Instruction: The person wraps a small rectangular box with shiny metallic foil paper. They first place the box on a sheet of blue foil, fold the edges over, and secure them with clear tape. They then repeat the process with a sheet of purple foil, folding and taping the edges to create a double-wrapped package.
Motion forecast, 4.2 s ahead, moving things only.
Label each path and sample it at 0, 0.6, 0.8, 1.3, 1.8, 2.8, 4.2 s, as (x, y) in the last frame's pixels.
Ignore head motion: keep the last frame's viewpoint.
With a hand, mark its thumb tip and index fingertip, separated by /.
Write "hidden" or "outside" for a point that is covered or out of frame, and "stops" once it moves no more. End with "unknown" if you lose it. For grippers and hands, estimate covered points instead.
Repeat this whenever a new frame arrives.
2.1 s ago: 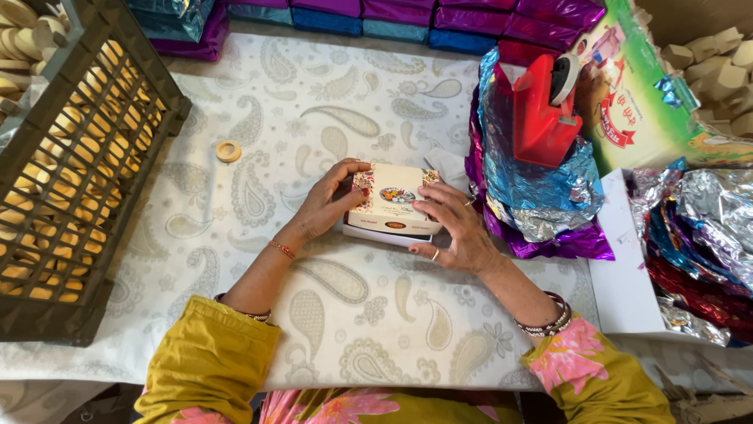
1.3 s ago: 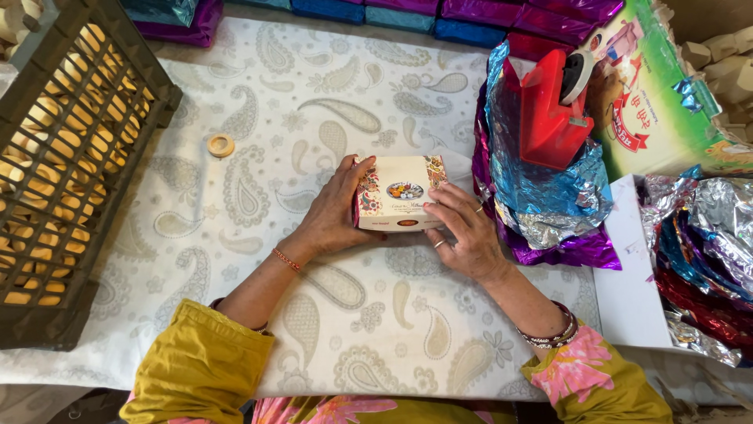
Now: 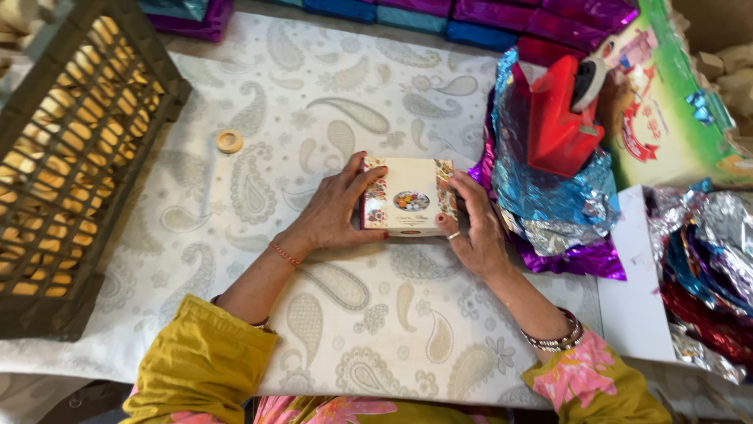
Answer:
left hand: (382, 239)/(383, 168) (379, 219)/(377, 163) (379, 219)/(378, 161) (378, 218)/(376, 161) (377, 220)/(372, 156) stops
right hand: (440, 216)/(455, 178) (438, 216)/(453, 177) (440, 216)/(453, 180) (441, 214)/(453, 179) (444, 211)/(453, 178) (420, 246)/(426, 213) (458, 201)/(470, 171)

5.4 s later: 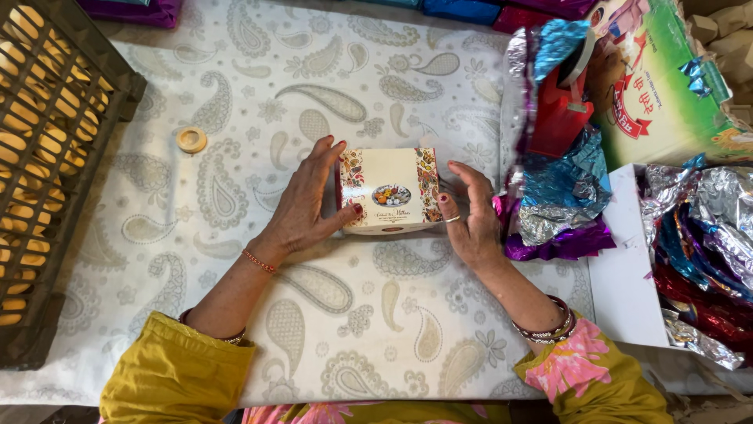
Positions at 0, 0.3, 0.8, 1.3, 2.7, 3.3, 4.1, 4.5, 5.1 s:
blue foil sheet with silver back: (562, 168) (562, 168) (562, 168) (562, 168) (562, 168) (554, 177) (610, 199) (644, 202) (628, 198)
left hand: (359, 213)/(340, 143) (363, 222)/(350, 153) (364, 230)/(355, 154) (349, 192)/(336, 137) (325, 173)/(316, 135) (327, 177)/(318, 137) (463, 221)/(481, 195) (522, 190)/(537, 150) (517, 165)/(498, 167)
right hand: (442, 197)/(454, 165) (450, 194)/(455, 166) (438, 201)/(441, 180) (443, 200)/(445, 181) (529, 161)/(529, 156) (509, 183)/(514, 175) (533, 175)/(534, 169) (536, 175)/(537, 167) (529, 176)/(534, 169)

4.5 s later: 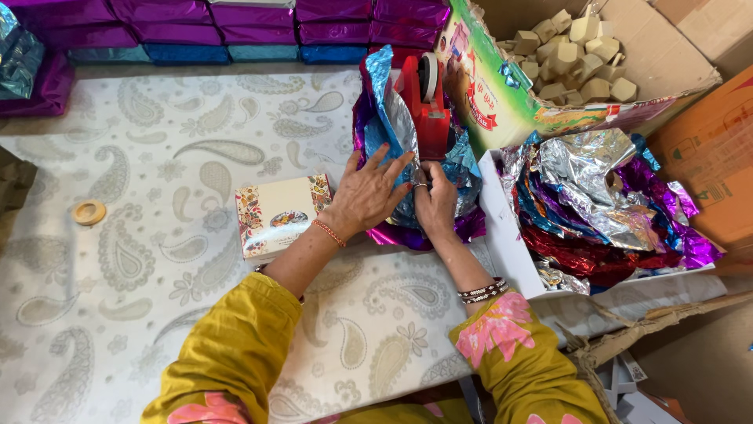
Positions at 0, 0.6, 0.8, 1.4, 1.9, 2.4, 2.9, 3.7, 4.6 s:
blue foil sheet with silver back: (412, 155) (409, 159) (413, 160) (413, 156) (408, 143) (371, 127) (225, 157) (222, 159) (198, 132)
left hand: (407, 187)/(408, 151) (398, 168)/(388, 174) (402, 160)/(381, 179) (382, 151)/(377, 163) (380, 143)/(373, 162) (342, 116)/(339, 126) (152, 172)/(164, 185) (153, 197)/(157, 206) (136, 174)/(136, 173)
right hand: (419, 174)/(419, 167) (414, 175)/(416, 169) (403, 179)/(406, 176) (378, 198)/(385, 184) (378, 199)/(396, 161) (379, 198)/(394, 168) (382, 194)/(395, 167) (403, 196)/(391, 166) (362, 185)/(371, 145)

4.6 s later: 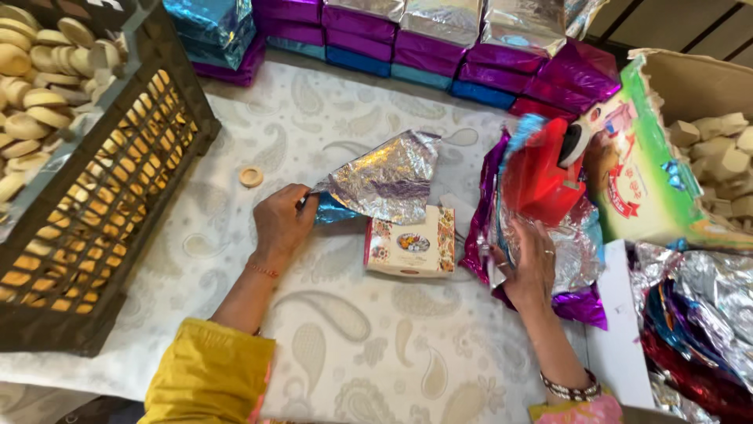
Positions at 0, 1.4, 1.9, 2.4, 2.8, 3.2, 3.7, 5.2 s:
small cream box with floral borders: (411, 241) (411, 241) (411, 241) (411, 241) (411, 241) (422, 261) (464, 243) (459, 254)
blue foil sheet with silver back: (382, 183) (382, 207) (382, 207) (387, 218) (384, 217) (368, 208) (369, 217) (385, 246)
left hand: (312, 197)/(310, 195) (319, 228)/(309, 238) (320, 229)/(309, 241) (323, 237)/(313, 249) (322, 239)/(311, 254) (312, 230)/(308, 240) (315, 240)/(316, 230) (317, 254)/(326, 237)

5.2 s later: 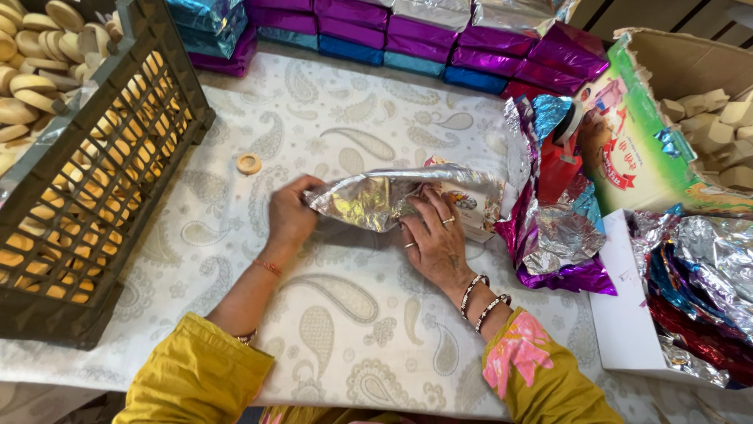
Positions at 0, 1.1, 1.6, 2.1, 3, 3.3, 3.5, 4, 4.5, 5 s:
blue foil sheet with silver back: (382, 198) (358, 211) (356, 220) (352, 225) (337, 218) (330, 214) (336, 224) (338, 217) (317, 213) (334, 202)
left hand: (314, 210)/(323, 193) (295, 177)/(297, 162) (327, 199)/(320, 192) (317, 209)/(302, 163) (331, 204)/(325, 192) (325, 199)/(310, 178) (357, 238)/(353, 202) (346, 235)/(353, 205) (348, 222)/(351, 193) (368, 227)/(389, 192)
right hand: (405, 228)/(406, 219) (393, 264)/(390, 260) (386, 267)/(394, 266) (378, 262)/(373, 245) (372, 267)/(374, 244) (372, 265)/(375, 243) (372, 266)/(375, 241) (431, 212)/(443, 190) (467, 200)/(482, 173) (473, 211)/(493, 201)

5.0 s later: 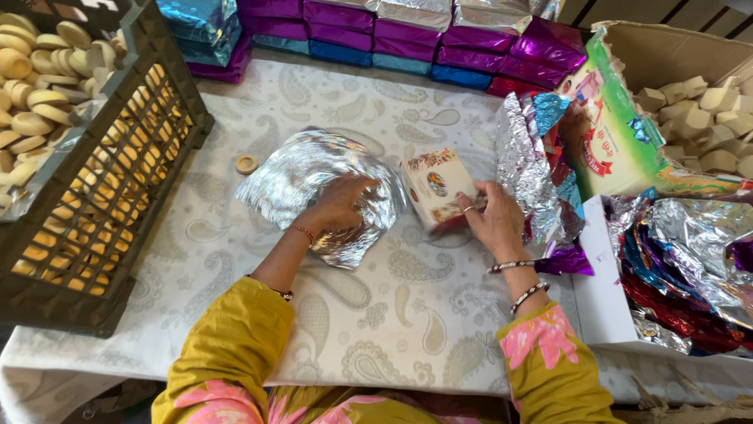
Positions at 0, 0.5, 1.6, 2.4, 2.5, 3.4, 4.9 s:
small cream box with floral borders: (440, 191) (439, 183) (425, 186) (436, 193) (435, 193) (443, 190) (439, 197)
blue foil sheet with silver back: (324, 194) (325, 178) (365, 207) (366, 203) (365, 203) (346, 198) (381, 204)
left hand: (358, 217)/(377, 182) (396, 204)/(398, 177) (392, 210)/(397, 193) (394, 208)/(399, 197) (395, 208)/(400, 197) (366, 199)/(360, 188) (364, 191)/(363, 176)
right hand: (459, 198)/(478, 187) (459, 199)/(474, 188) (452, 199)/(460, 187) (447, 202)/(448, 187) (446, 203)/(449, 187) (458, 199)/(459, 182) (454, 203)/(460, 189)

